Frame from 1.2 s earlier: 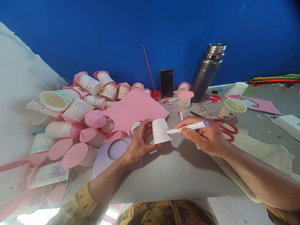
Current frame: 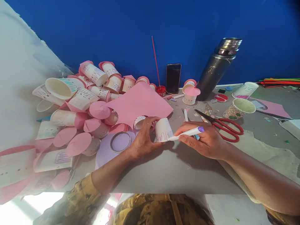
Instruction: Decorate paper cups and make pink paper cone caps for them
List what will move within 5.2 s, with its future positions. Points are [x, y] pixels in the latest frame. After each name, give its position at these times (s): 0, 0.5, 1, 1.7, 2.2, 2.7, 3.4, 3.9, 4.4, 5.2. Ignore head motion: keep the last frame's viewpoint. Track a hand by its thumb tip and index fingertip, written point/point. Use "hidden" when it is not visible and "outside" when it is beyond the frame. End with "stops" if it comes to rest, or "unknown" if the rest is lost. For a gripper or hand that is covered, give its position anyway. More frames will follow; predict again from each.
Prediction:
white paper cup with purple zigzags: [164, 130] [162, 128] [169, 136] [170, 135] [178, 149] [166, 151] [163, 159] [162, 152] [163, 158] [159, 130]
white marker with purple end: [187, 133] [189, 116] [179, 122] [178, 130] [178, 130] [178, 130] hidden hidden hidden [177, 131]
left hand: [164, 142]/[161, 121] [164, 139]/[160, 117] [167, 147]/[170, 125] [161, 139]/[169, 125] [170, 159]/[177, 129] [161, 166]/[158, 134] [169, 180]/[159, 138] [165, 173]/[155, 136] [163, 172]/[158, 137] [158, 143]/[155, 121]
right hand: [180, 135]/[175, 137] [192, 118]/[182, 111] [183, 131]/[176, 128] [219, 127]/[212, 129] [177, 166]/[180, 126] [182, 173]/[181, 125] [169, 166]/[164, 131] [177, 176]/[174, 133] [175, 172]/[170, 129] [181, 130]/[177, 131]

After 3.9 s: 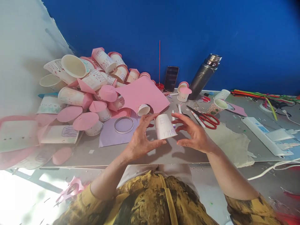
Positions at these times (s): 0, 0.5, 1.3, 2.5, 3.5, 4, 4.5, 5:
white paper cup with purple zigzags: [165, 127] [165, 131] [161, 114] [161, 120] [162, 118] stops
white marker with purple end: hidden hidden [173, 119] [177, 115] [184, 112] [185, 111] [186, 111] [191, 102]
left hand: [167, 142]/[160, 115] [164, 143]/[163, 115] [158, 125]/[159, 107] [160, 129]/[161, 107] [160, 128]/[160, 107] [159, 127]/[160, 107] stops
right hand: [176, 143]/[174, 115] [173, 142]/[172, 111] [176, 118]/[173, 120] [177, 118]/[175, 117] [183, 114]/[181, 113] [184, 113]/[182, 112] [186, 111]/[183, 111] [190, 104]/[188, 102]

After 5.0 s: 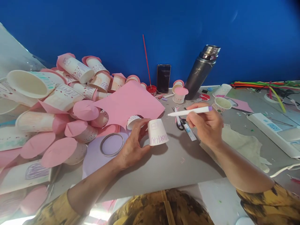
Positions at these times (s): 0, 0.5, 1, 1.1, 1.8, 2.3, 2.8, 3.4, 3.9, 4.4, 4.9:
white paper cup with purple zigzags: [157, 133] [154, 131] [157, 134] [157, 134] [151, 129] [150, 130] [133, 113] [134, 106] [138, 112] stops
white marker with purple end: [189, 112] [169, 120] [170, 126] stops
long red paintbrush: [147, 61] [147, 61] [147, 61] [147, 61] [144, 62] [159, 64] [187, 40] [200, 41] [184, 55] [181, 56] [182, 58]
left hand: [152, 144]/[152, 122] [153, 143]/[146, 123] [154, 144]/[148, 124] [156, 145]/[150, 124] [146, 142]/[143, 120] [140, 146]/[142, 121] [129, 122]/[122, 106] [134, 120]/[121, 96] [141, 128]/[128, 97] stops
right hand: [188, 114]/[186, 112] [174, 127]/[171, 128] [188, 108]/[188, 110] [191, 104]/[190, 107] [143, 71]/[146, 68] [153, 70]/[155, 74] [185, 41]/[182, 61] [197, 62]/[191, 66] [177, 77]/[172, 80] [174, 79]/[169, 83] [177, 78]/[173, 81]

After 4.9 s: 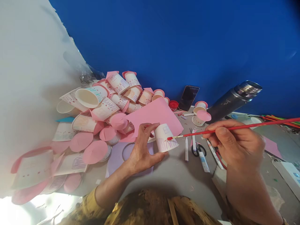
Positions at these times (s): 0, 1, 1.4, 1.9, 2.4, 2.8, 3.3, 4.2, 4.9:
long red paintbrush: [232, 129] [235, 129] [240, 128] [241, 129] [242, 130] [243, 130] [247, 128] [263, 127] [262, 127]
right hand: [215, 128]/[210, 130] [215, 128]/[210, 129] [219, 126]/[214, 128] [216, 128]/[211, 129] [218, 128]/[212, 129] [217, 128]/[212, 129] [222, 126]/[216, 127] [225, 125]/[217, 126] [224, 124]/[215, 126]

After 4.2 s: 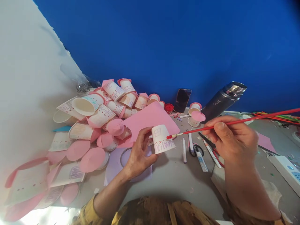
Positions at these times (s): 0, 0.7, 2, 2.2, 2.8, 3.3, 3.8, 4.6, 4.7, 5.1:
long red paintbrush: [232, 122] [231, 122] [230, 124] [231, 123] [206, 137] [193, 150] [221, 134] [221, 133] [220, 133] [223, 132]
left hand: [160, 154]/[154, 130] [162, 154]/[155, 130] [163, 155]/[156, 132] [163, 156]/[156, 131] [164, 158]/[157, 131] [166, 164]/[157, 129] [159, 152]/[153, 127] [161, 155]/[155, 130] stops
right hand: [213, 123]/[206, 125] [211, 123]/[205, 125] [210, 125]/[204, 127] [212, 124]/[206, 126] [189, 143]/[187, 120] [172, 161]/[170, 129] [217, 135]/[203, 132] [205, 133]/[196, 136] [204, 133]/[195, 137] [206, 132]/[197, 135]

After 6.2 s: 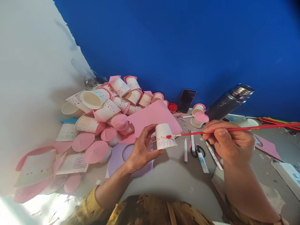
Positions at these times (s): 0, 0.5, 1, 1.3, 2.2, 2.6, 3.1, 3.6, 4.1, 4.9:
long red paintbrush: [232, 129] [235, 128] [235, 127] [234, 127] [239, 127] [241, 127] [241, 127] [242, 126] [217, 129] [223, 126]
left hand: [166, 151]/[159, 127] [166, 151]/[159, 127] [165, 151]/[158, 127] [166, 152]/[159, 127] [165, 153]/[160, 127] [165, 154]/[160, 127] [166, 154]/[160, 127] [166, 155]/[160, 127] [165, 158]/[161, 126] [164, 147]/[164, 122]
right hand: [216, 129]/[206, 132] [217, 126]/[207, 130] [220, 125]/[209, 129] [219, 125]/[207, 130] [222, 125]/[211, 129] [225, 124]/[212, 128] [223, 124]/[210, 129] [227, 123]/[214, 128] [201, 139]/[196, 120] [212, 130]/[204, 118]

